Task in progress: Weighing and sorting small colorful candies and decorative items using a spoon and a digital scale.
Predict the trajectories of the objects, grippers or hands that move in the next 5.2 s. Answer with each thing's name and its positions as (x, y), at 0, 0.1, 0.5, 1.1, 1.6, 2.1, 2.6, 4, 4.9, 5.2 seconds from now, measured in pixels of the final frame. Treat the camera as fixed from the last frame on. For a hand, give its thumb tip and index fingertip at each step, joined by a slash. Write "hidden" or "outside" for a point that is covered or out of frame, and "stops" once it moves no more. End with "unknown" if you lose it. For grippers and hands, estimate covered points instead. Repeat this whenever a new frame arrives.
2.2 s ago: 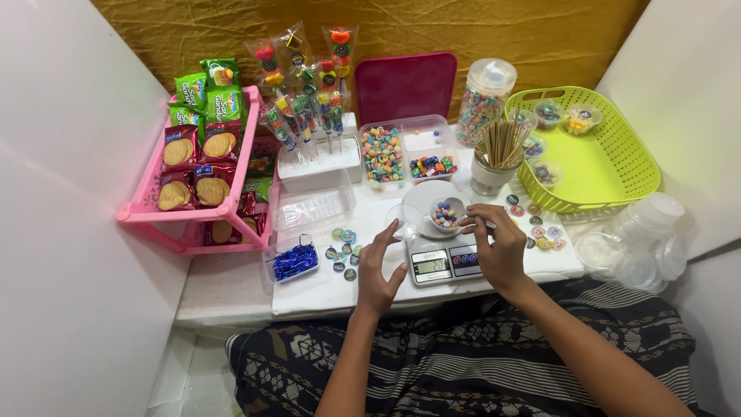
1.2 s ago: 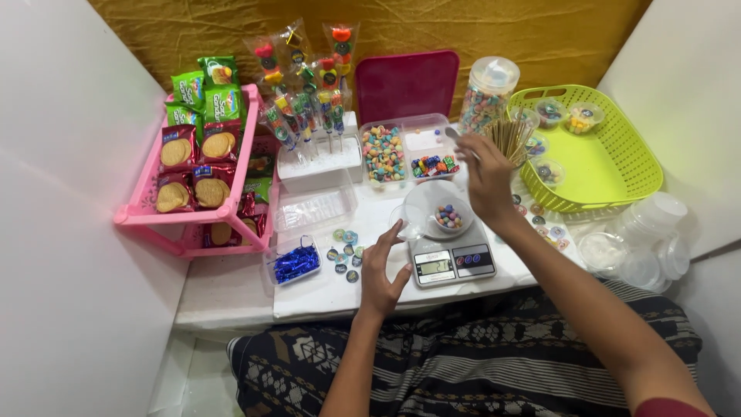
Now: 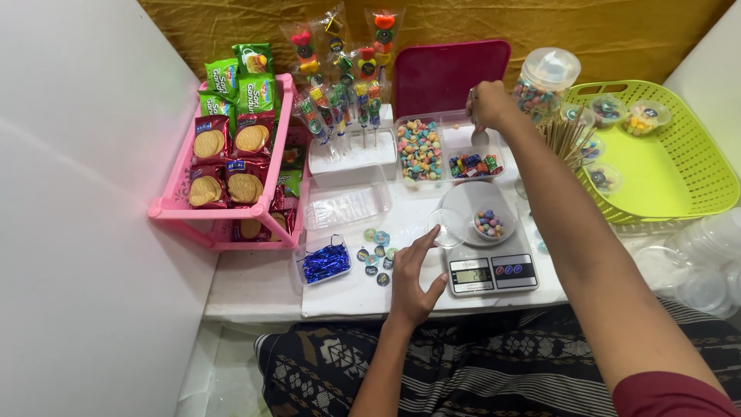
small white plastic spoon: (477, 123) (474, 123) (466, 127) (469, 128) (463, 106) (511, 165) (531, 223) (606, 184) (565, 179) (564, 173)
small blue candy: hidden hidden hidden (446, 135) (437, 113) (484, 175) hidden hidden hidden hidden
left hand: (446, 279)/(441, 226) (446, 279)/(440, 226) (444, 279)/(438, 226) (443, 279)/(437, 226) (442, 280)/(435, 228) (446, 280)/(436, 225) (450, 280)/(439, 225) (447, 265)/(429, 224) (465, 288)/(448, 237) (469, 289)/(456, 235)
right hand: (468, 107)/(467, 112) (465, 106)/(468, 109) (467, 105)/(469, 110) (507, 110)/(491, 116) (498, 91)/(484, 93) (541, 146)/(530, 150) (540, 217)/(526, 220) (629, 215)/(608, 185) (532, 216)/(552, 191) (544, 201)/(553, 173)

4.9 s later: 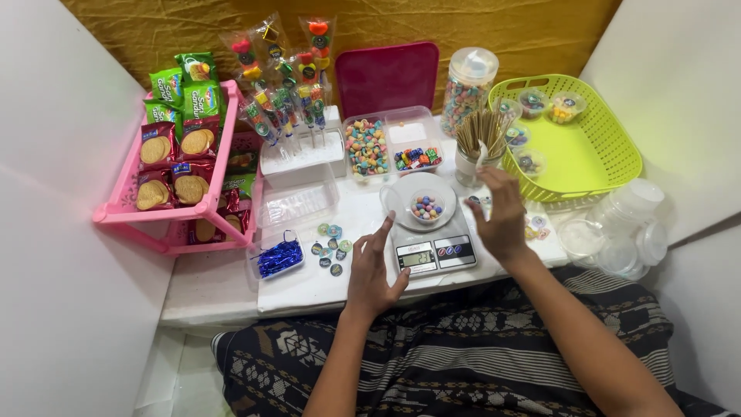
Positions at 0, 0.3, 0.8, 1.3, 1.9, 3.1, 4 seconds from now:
clear lidded cup of candies: (425, 208) (425, 208) (425, 208) (428, 209) (412, 245) stops
left hand: (407, 269)/(385, 220) (410, 269)/(392, 218) (410, 269)/(392, 219) (412, 271)/(397, 220) (415, 258)/(410, 236) (411, 261)/(400, 242) (415, 257)/(403, 228)
right hand: (460, 196)/(474, 171) (473, 183)/(476, 156) (483, 218)/(490, 219) (423, 227)/(434, 180) (409, 272)/(410, 220) (409, 262)/(407, 237) (413, 263)/(410, 230)

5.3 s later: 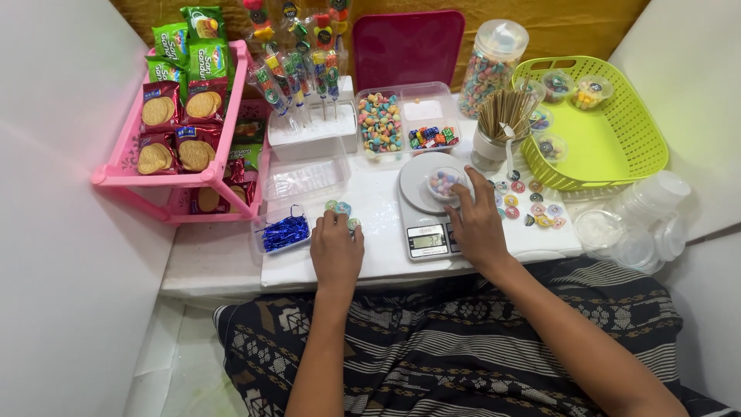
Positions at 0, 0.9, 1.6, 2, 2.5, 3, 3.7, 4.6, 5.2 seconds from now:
round green sticker: (353, 224) (353, 224) (353, 224) (353, 224) (353, 224) (353, 224) hidden (419, 223) (435, 186)
left hand: (355, 229)/(347, 219) (352, 228)/(347, 212) (348, 216)/(346, 208) (341, 231)/(339, 215) (343, 232)/(341, 224) (355, 229)/(345, 219) (351, 214)/(351, 215) (419, 238)/(420, 227) (435, 253)/(439, 221)
right hand: (446, 202)/(452, 187) (389, 276)/(384, 249) (388, 274)/(382, 249) (387, 274)/(382, 250) (388, 274)/(382, 249) (388, 275)/(382, 249) (387, 275)/(381, 251) (419, 228)/(420, 219) (447, 187)/(441, 187)

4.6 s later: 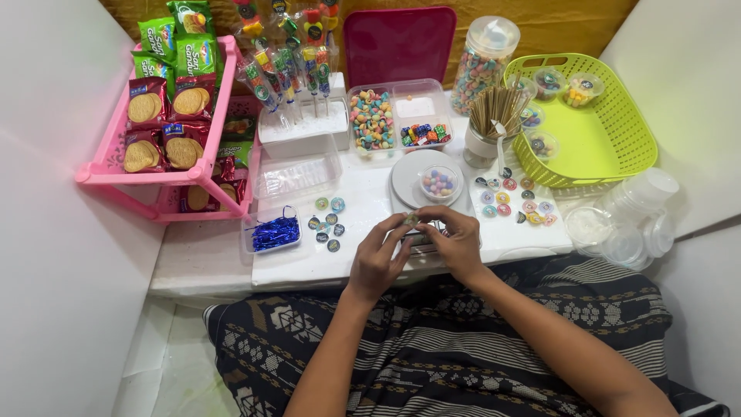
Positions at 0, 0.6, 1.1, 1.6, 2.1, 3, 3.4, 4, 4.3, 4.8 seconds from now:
round green sticker: (411, 219) (427, 182) stops
left hand: (411, 234)/(412, 223) (427, 249)/(431, 217) (431, 245)/(434, 208) (430, 244)/(428, 204) stops
right hand: (411, 224)/(412, 215) (439, 183)/(433, 183) (434, 182)/(427, 181) (433, 182)/(427, 179) (433, 178)/(429, 177) (440, 181)/(433, 180) (429, 200)/(433, 188) (429, 203)/(430, 189) (432, 192)/(430, 186) (430, 199)/(431, 191)

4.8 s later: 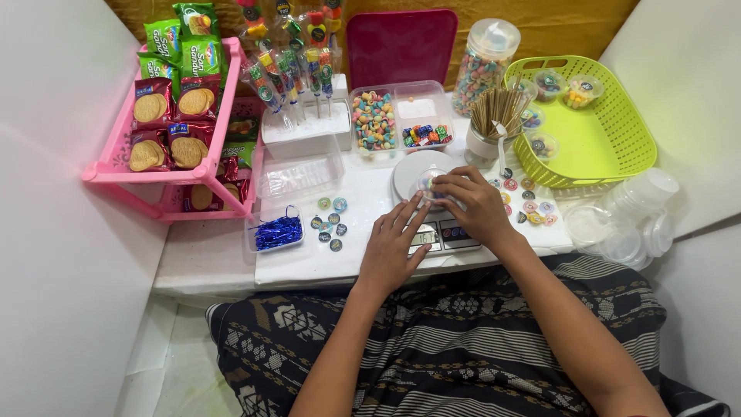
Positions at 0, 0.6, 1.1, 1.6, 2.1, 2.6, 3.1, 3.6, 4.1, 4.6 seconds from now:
right hand: (433, 198)/(434, 191) (441, 191)/(439, 188) (440, 197)/(430, 186) (435, 197)/(430, 193) (439, 196)/(437, 191) (431, 209)/(427, 200) (428, 208)/(425, 197) (430, 211)/(429, 196) (430, 212)/(427, 194) (435, 206)/(439, 205)

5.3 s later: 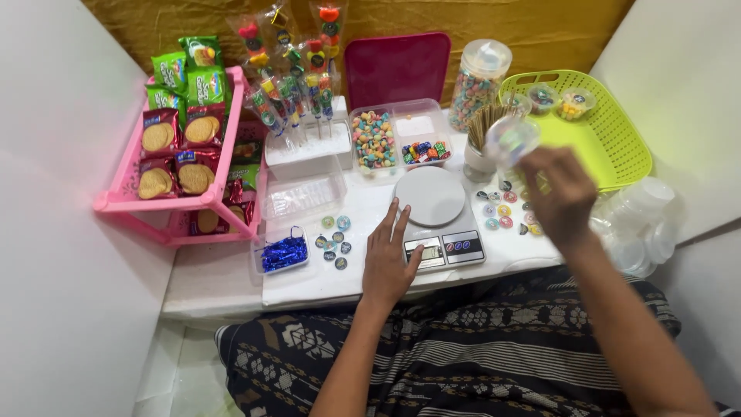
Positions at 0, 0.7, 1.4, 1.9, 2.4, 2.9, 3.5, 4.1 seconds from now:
clear lidded cup of candies: (511, 140) (557, 125) stops
round green sticker: (509, 138) (534, 128) (556, 119) stops
empty clear cup with hinged lid: hidden hidden hidden (649, 196) (653, 192) (683, 188) (577, 208) (449, 222)
left hand: (422, 246)/(409, 206) (417, 245)/(404, 211) (416, 247)/(404, 212) (420, 247)/(407, 213) (420, 248)/(408, 215) (420, 249)/(409, 215) (419, 250)/(409, 215) (421, 257)/(395, 213)
right hand: (524, 155)/(525, 162) (574, 131)/(568, 125) (657, 153)/(661, 141) (632, 197)/(657, 184) (634, 196)/(670, 177) (652, 184)/(713, 171) (557, 217)/(613, 204) (441, 241)/(463, 238)

